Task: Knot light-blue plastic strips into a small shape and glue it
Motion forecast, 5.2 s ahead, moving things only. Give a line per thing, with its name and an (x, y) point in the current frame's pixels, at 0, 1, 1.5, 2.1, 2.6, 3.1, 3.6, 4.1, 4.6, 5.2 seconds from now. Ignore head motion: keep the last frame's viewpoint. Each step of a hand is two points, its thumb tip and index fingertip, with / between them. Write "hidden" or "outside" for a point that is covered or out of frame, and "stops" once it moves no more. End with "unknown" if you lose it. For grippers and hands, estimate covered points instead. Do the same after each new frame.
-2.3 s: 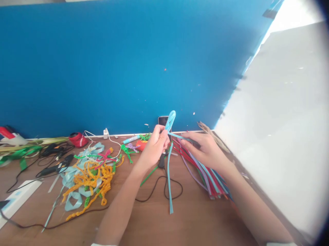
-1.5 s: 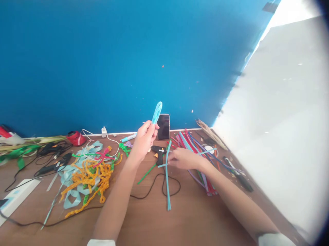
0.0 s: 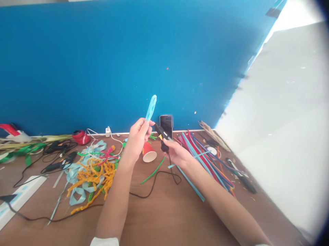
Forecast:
looped light-blue strip bundle: (151, 109) (162, 118) stops
black hot glue gun: (163, 135) (174, 132) stops
left hand: (151, 121)/(153, 126) (156, 127)/(154, 135) (155, 129)/(154, 136) (158, 128)/(155, 136) (158, 128)/(156, 136) (159, 129)/(156, 136) (158, 128)/(155, 136) (158, 130)/(156, 134) (160, 131)/(158, 135) (162, 130)/(159, 135)
right hand: (162, 140)/(162, 142) (168, 135)/(169, 142) (167, 137)/(167, 140) (166, 137)/(166, 138) (167, 136)/(168, 138) (168, 135)/(172, 143) (167, 137)/(170, 142) stops

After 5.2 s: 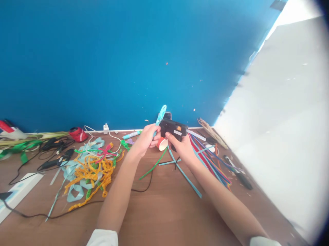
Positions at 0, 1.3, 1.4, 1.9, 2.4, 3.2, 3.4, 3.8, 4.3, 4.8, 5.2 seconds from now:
looped light-blue strip bundle: (161, 116) (154, 110) (154, 110) (158, 112) (163, 115) (166, 114) (166, 114) (166, 114) (167, 116) (171, 118) (166, 115)
light-blue strip: (197, 153) (197, 153) (197, 153) (192, 157) (191, 128) (174, 128) stops
black hot glue gun: (173, 129) (165, 149) (164, 148) stops
left hand: (161, 128)/(158, 133) (155, 123)/(152, 130) (154, 123)/(152, 129) (158, 125)/(155, 131) (160, 126)/(155, 134) (161, 126)/(160, 134) (160, 121)/(159, 134) (158, 118)/(158, 134) (159, 120)/(156, 135) (162, 123)/(156, 139) (158, 123)/(158, 136)
right hand: (166, 133)/(168, 139) (161, 148)/(162, 152) (160, 148)/(161, 153) (175, 166)/(175, 167) (191, 133)/(190, 136) (176, 132)/(173, 135) (177, 131)/(174, 135) stops

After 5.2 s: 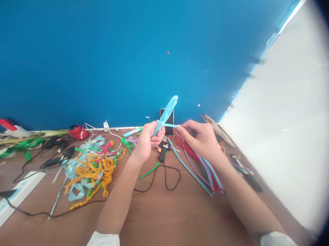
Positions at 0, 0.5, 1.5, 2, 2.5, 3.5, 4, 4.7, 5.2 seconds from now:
looped light-blue strip bundle: (168, 111) (171, 114) (181, 121) (191, 135) (194, 136) (187, 128) (181, 117) (183, 118) (199, 137)
light-blue strip: (175, 126) (175, 126) (181, 128) (183, 125) (187, 126) (183, 141) (181, 138) (182, 137) (189, 132)
left hand: (158, 121)/(159, 136) (159, 121)/(159, 137) (170, 125)/(160, 144) (178, 134)/(162, 148) (179, 137)/(165, 149) (180, 129)/(169, 142) (172, 119)/(164, 136) (169, 124)/(159, 139) (180, 135)/(163, 147)
right hand: (178, 128)/(179, 134) (179, 128)/(181, 134) (181, 127)/(182, 131) (185, 124)/(190, 128) (189, 124)/(193, 127) (185, 144)/(183, 149) (184, 143)/(181, 146) (187, 139)/(185, 144) (191, 134)/(192, 137)

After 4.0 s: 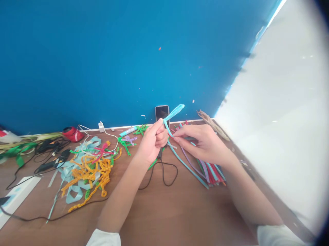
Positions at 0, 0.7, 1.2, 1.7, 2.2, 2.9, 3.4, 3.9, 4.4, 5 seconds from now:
looped light-blue strip bundle: (173, 113) (176, 114) (191, 132) (190, 138) (182, 120) (183, 114) (186, 120) (186, 120) (185, 120) (184, 123)
light-blue strip: (171, 135) (173, 133) (180, 127) (184, 127) (183, 127) (184, 121) (186, 121) (187, 117) stops
left hand: (165, 116)/(158, 133) (163, 121)/(152, 137) (173, 132)/(157, 145) (182, 136)/(165, 147) (174, 124)/(165, 141) (172, 122)/(165, 140) (175, 125)/(172, 140) (175, 131)/(177, 124) (179, 129)/(180, 126) (164, 123)/(165, 128)
right hand: (177, 139)/(175, 142) (180, 136)/(179, 140) (184, 130)/(185, 133) (188, 126)/(192, 130) (190, 130)/(191, 136) (191, 123)/(189, 126) (191, 124)/(187, 127) (191, 121)/(189, 126) (192, 119)/(191, 125) (194, 116)/(192, 122)

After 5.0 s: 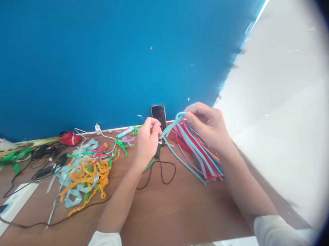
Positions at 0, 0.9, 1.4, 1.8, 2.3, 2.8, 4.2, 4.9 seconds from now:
looped light-blue strip bundle: (177, 121) (176, 121) (174, 123) (174, 124) (173, 124) (173, 126) (173, 126) (170, 128)
light-blue strip: (181, 113) (179, 115) (177, 119) (176, 119) (176, 120) (176, 121) (174, 122) (173, 122)
left hand: (158, 122)/(159, 127) (165, 124)/(162, 125) (162, 124)/(165, 125) (164, 123)/(167, 119) (165, 122)/(162, 118) (168, 125)/(163, 120) (160, 123)/(166, 121) (159, 122)/(156, 121)
right hand: (186, 114)/(185, 120) (184, 116)/(183, 122) (180, 119)/(179, 125) (180, 120)/(179, 126) (179, 120)/(179, 127) (179, 121)/(179, 127) (179, 122)/(179, 129) (177, 123)/(177, 130)

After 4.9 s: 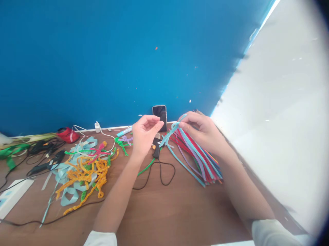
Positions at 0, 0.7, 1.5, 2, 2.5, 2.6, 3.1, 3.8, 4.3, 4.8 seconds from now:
looped light-blue strip bundle: (173, 129) (172, 129) (174, 124) (176, 123) (177, 121) (178, 122) (177, 116) (170, 114) (169, 114) (167, 114)
light-blue strip: (176, 123) (175, 124) (175, 122) (178, 119) (179, 117) (179, 118) (175, 119) (169, 123) (167, 130) (169, 130)
left hand: (162, 122)/(159, 121) (142, 121)/(141, 123) (171, 135)/(167, 140) (167, 131)/(169, 128) (170, 131)/(173, 129) (171, 131)/(173, 131) (170, 128)/(170, 129) (167, 126)/(167, 128) (168, 124)/(166, 127) (166, 125)/(165, 127)
right hand: (180, 124)/(180, 131) (179, 124)/(180, 131) (178, 123)/(177, 130) (181, 120)/(180, 125) (183, 118)/(181, 124) (182, 119)/(181, 124) (179, 121)/(178, 127) (174, 126)/(172, 132) (171, 133)/(173, 142) (173, 133)/(175, 141)

